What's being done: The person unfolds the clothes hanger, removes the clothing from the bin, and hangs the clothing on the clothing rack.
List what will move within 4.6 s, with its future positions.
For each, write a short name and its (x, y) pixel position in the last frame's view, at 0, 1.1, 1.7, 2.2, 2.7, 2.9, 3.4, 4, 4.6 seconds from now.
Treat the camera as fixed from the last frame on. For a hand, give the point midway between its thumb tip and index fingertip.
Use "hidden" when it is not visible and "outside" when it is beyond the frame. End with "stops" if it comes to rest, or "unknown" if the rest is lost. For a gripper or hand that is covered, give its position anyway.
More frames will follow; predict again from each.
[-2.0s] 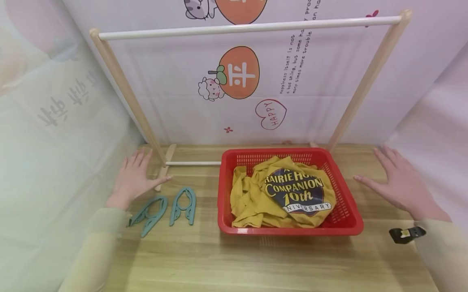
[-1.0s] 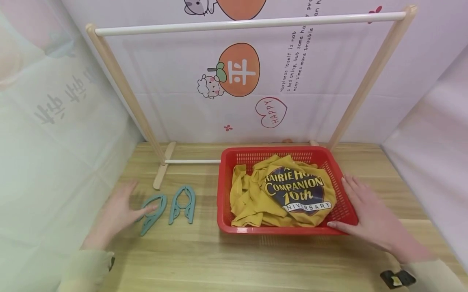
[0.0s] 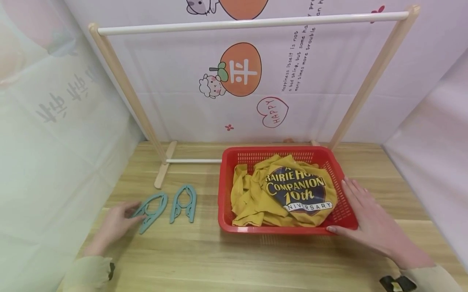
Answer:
teal folding clothes hanger: (151, 211) (155, 209) (156, 195) (168, 180) (191, 168) (201, 166) (230, 167) (253, 175) (263, 186)
left hand: (148, 210) (148, 210) (150, 195) (162, 183) (186, 172) (196, 170) (223, 170) (244, 177) (256, 185)

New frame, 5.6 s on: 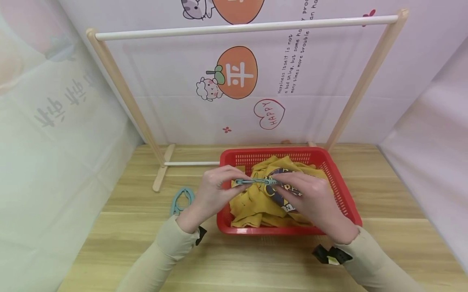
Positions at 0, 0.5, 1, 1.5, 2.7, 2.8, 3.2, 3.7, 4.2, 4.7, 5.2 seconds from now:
teal folding clothes hanger: (257, 182) (260, 178) (264, 170) (260, 164) (260, 150) (261, 151) (261, 151) (260, 152) (264, 150) (266, 142) (269, 133)
left hand: (254, 184) (251, 178) (235, 166) (228, 159) (225, 155) (226, 156) (230, 159) (231, 159) (215, 147) (206, 149) (206, 148)
right hand: (277, 184) (281, 182) (298, 170) (300, 168) (294, 163) (293, 164) (294, 166) (295, 166) (299, 163) (306, 154) (307, 149)

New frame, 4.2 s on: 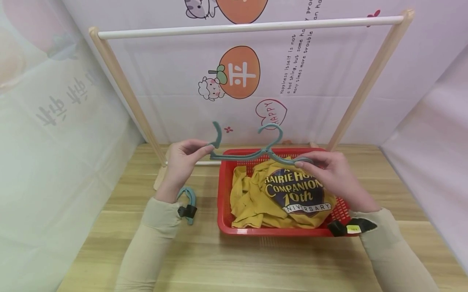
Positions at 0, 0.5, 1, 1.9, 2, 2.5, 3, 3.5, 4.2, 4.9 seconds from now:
teal folding clothes hanger: (265, 151) (268, 142) (272, 134) (278, 133) (278, 131) (280, 132) (273, 138) (272, 139) (266, 138) (258, 130)
left hand: (217, 147) (208, 149) (208, 147) (208, 142) (207, 141) (210, 142) (218, 154) (217, 157) (212, 156) (205, 154)
right hand: (301, 164) (308, 155) (310, 150) (314, 150) (314, 150) (317, 150) (311, 153) (309, 154) (313, 145) (336, 138)

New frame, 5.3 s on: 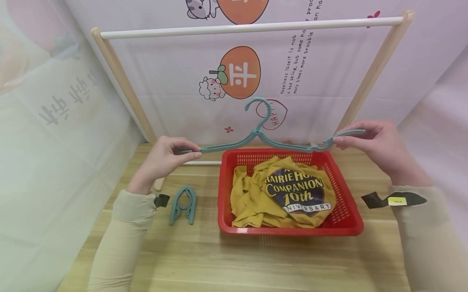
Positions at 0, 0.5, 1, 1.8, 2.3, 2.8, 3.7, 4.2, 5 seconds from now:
teal folding clothes hanger: (257, 132) (255, 122) (255, 123) (257, 125) (240, 139) (228, 139) (219, 141) stops
left hand: (204, 154) (203, 152) (204, 151) (209, 148) (229, 146) (233, 142) (223, 144) stops
right hand: (342, 138) (344, 138) (342, 145) (344, 147) (327, 152) (310, 156) (297, 159) (294, 167) (289, 188)

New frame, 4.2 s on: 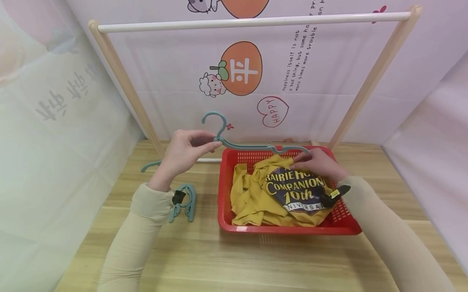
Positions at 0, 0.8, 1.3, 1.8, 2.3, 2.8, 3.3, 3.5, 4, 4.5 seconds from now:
yellow printed T-shirt: (292, 190) (291, 193) (293, 191) (292, 189) (291, 190) (291, 190) (292, 189) (293, 188) (300, 180) (297, 189)
right hand: (295, 165) (290, 187) (304, 173) (303, 176) (300, 172) (305, 172) (309, 170) (317, 158) (354, 146) (327, 154)

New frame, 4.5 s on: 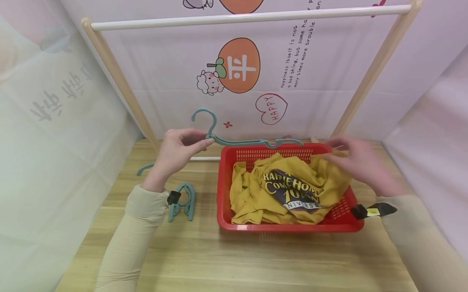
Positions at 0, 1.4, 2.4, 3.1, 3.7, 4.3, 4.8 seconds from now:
teal folding clothes hanger: (210, 135) (208, 133) hidden (210, 136) (212, 136) (214, 136) (221, 133)
yellow printed T-shirt: (296, 187) (290, 192) (296, 189) (300, 190) (297, 191) (302, 184) (300, 179)
right hand: (327, 151) (293, 189) (318, 162) (336, 159) (312, 175) (333, 152) (331, 139)

